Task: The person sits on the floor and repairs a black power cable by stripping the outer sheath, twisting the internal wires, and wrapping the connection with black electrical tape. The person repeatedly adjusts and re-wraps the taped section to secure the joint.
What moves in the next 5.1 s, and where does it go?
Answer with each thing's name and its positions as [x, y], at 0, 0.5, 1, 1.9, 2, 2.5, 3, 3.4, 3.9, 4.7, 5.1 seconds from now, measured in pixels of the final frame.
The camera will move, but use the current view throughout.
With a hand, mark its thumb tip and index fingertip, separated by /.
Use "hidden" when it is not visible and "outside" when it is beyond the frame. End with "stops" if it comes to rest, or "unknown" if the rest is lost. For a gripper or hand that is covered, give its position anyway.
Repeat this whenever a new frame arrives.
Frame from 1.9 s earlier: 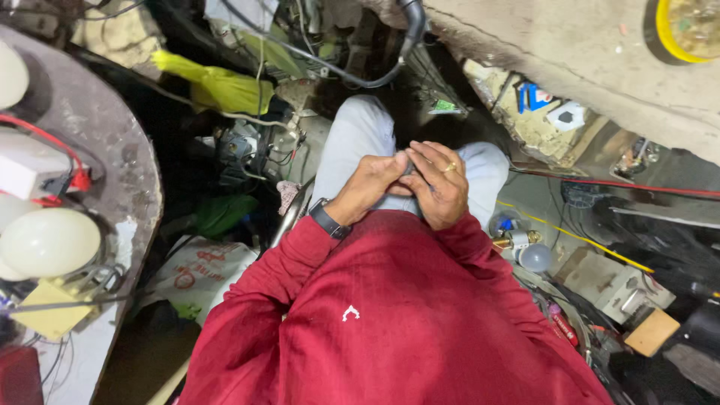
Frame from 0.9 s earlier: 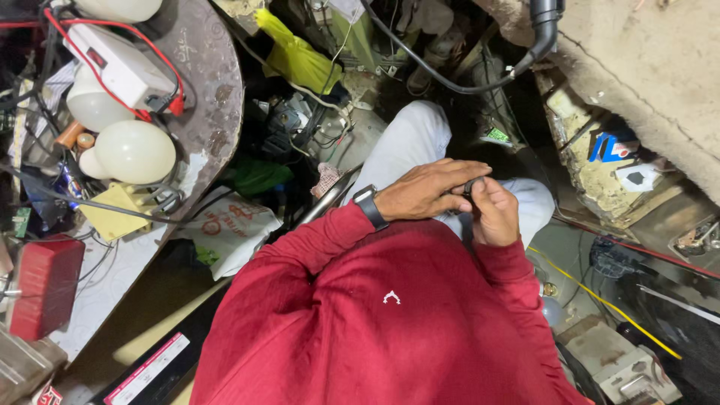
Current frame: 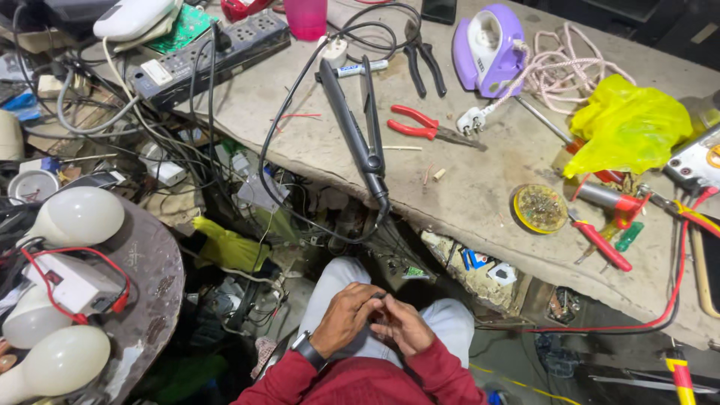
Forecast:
small dark grey putty-like lump: [379, 296] hidden hidden [367, 309] [367, 306] [375, 309] [365, 314] [364, 323] [356, 309] [380, 295] [400, 295]
left hand: [377, 301]/[381, 293] [375, 299]/[381, 312] [376, 298]/[387, 323] [376, 314]/[382, 304] [375, 311]/[382, 304] [379, 320]/[383, 304] [378, 330]/[376, 289] [372, 342]/[369, 284] [372, 315]/[379, 296] [380, 304]/[380, 280] [390, 312]/[391, 281]
right hand: [392, 296]/[375, 303] [373, 316]/[375, 286] [388, 300]/[386, 301] [389, 307]/[360, 313] [391, 301]/[362, 308] [388, 308]/[368, 308] [382, 316]/[372, 311] [373, 321]/[364, 310] [380, 312]/[368, 304] [393, 298]/[377, 290] [402, 294]/[393, 292]

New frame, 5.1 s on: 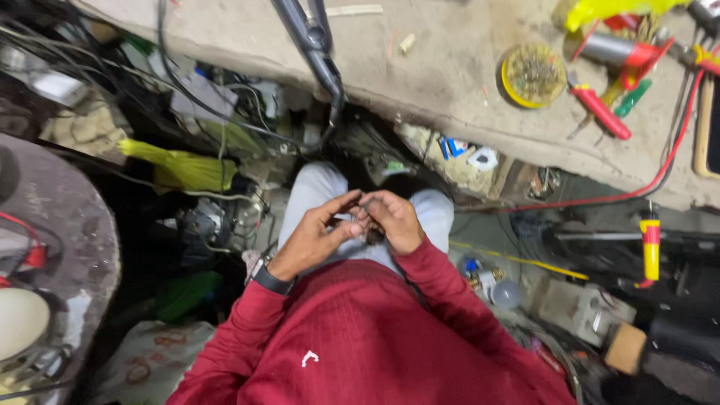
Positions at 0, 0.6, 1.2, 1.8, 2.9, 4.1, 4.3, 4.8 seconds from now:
small dark grey putty-like lump: [372, 206] [372, 198] [383, 189] [380, 191] hidden [350, 215] [352, 216] [357, 219]
left hand: [360, 229]/[360, 193] [351, 211]/[352, 184] [355, 210]/[356, 184] [365, 219]/[350, 180] [342, 191]/[349, 199] [352, 235]/[350, 208] [349, 225]/[350, 212] [342, 217]/[346, 207]
right hand: [374, 205]/[365, 203] [385, 191]/[364, 185] [393, 182]/[380, 183] [388, 189]/[378, 187] [354, 213]/[352, 184] [374, 201]/[351, 217] [380, 201]/[339, 224] [372, 209]/[350, 215]

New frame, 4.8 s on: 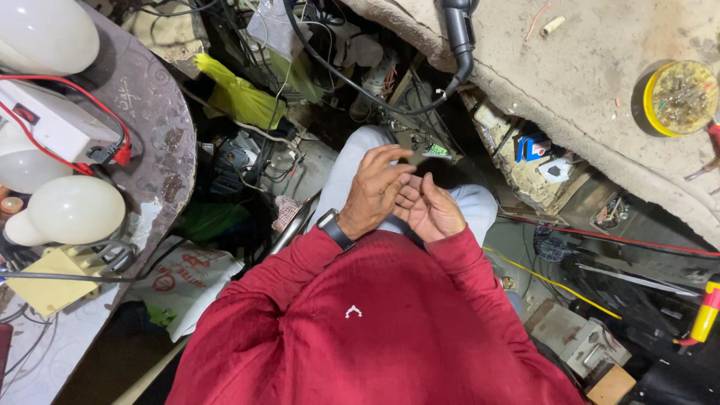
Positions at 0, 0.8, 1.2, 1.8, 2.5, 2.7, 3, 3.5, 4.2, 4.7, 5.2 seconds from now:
left hand: [403, 178]/[410, 169] [413, 185]/[426, 174] [404, 172]/[413, 173] [421, 212]/[427, 178] [408, 185]/[411, 191] [408, 197]/[409, 204] [409, 189]/[408, 177] [402, 193]/[415, 179] [423, 205]/[427, 161] [409, 192]/[422, 183] [418, 199]/[429, 169]
right hand: [429, 178]/[402, 177] [427, 185]/[409, 180] [405, 195]/[391, 177] [426, 189]/[418, 192] [411, 199]/[414, 168] [404, 209]/[404, 180] [419, 190]/[415, 188] [443, 181]/[403, 187] [430, 180]/[408, 182] [435, 187]/[401, 190] [432, 188]/[410, 191]

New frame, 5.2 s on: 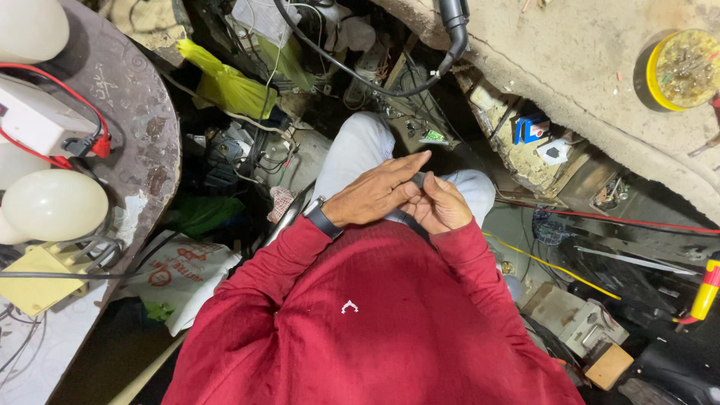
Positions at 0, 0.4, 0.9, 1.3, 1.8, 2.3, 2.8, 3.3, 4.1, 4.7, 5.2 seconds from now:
small dark grey putty-like lump: [420, 179] [421, 175] [416, 175] [411, 175] [406, 175] [450, 149] [434, 155] [424, 162] [409, 173] [413, 173] [408, 163]
left hand: [417, 187]/[428, 155] [421, 198]/[425, 156] [413, 200]/[420, 168] [399, 186]/[401, 171] [402, 163]/[414, 168] [415, 160]/[420, 139] [429, 169]/[440, 134] [407, 157]/[410, 159] [386, 155]/[404, 189] [411, 183]/[421, 152] [396, 173]/[407, 152]
right hand: [432, 174]/[409, 178] [431, 173]/[416, 176] [450, 166]/[397, 176] [428, 178]/[401, 179] [404, 181]/[408, 154] [456, 148]/[442, 146] [446, 152]/[421, 141] [409, 179]/[415, 140] [401, 181]/[405, 157] [431, 173]/[412, 181] [444, 155]/[397, 164]

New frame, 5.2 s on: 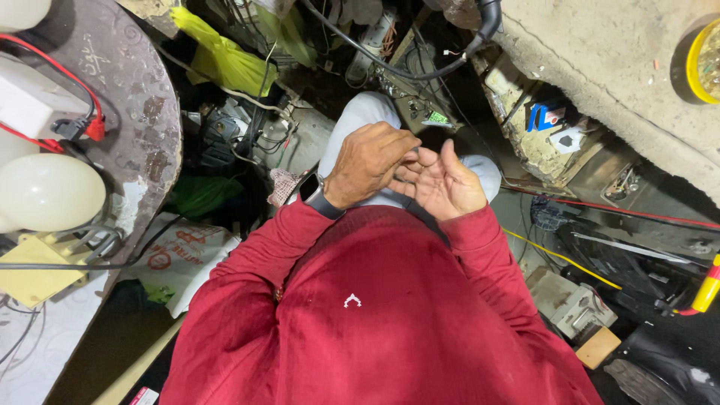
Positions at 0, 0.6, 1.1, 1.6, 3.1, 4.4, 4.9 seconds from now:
small dark grey putty-like lump: [414, 150] [419, 158] [414, 143] [438, 149] [413, 179] [444, 156] [428, 147]
left hand: [401, 160]/[414, 138] [411, 168]/[421, 124] [413, 148]/[418, 143] [415, 148]/[418, 122] [396, 173]/[413, 178] [414, 154]/[413, 129] [431, 160]/[443, 127]
right hand: [453, 141]/[402, 151] [432, 157]/[415, 147] [440, 148]/[407, 135] [439, 151]/[432, 140] [402, 194]/[409, 165] [441, 160]/[433, 147] [457, 149]/[422, 138]

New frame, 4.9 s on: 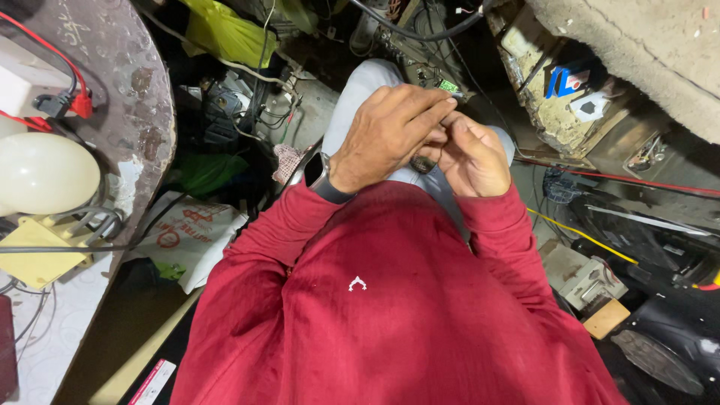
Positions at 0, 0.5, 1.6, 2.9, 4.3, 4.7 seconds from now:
small dark grey putty-like lump: [437, 122] [416, 109] [520, 71] [494, 76] [526, 25] [522, 19]
left hand: [439, 135]/[453, 98] [425, 125]/[424, 95] [461, 57]/[463, 29] [477, 75]/[477, 58] [512, 17]/[510, 18] [503, 15]/outside
right hand: [468, 123]/[430, 112] [479, 115]/[456, 80] [504, 77]/[552, 53] [487, 87]/[492, 69] [525, 30]/[541, 32] [536, 39]/[547, 25]

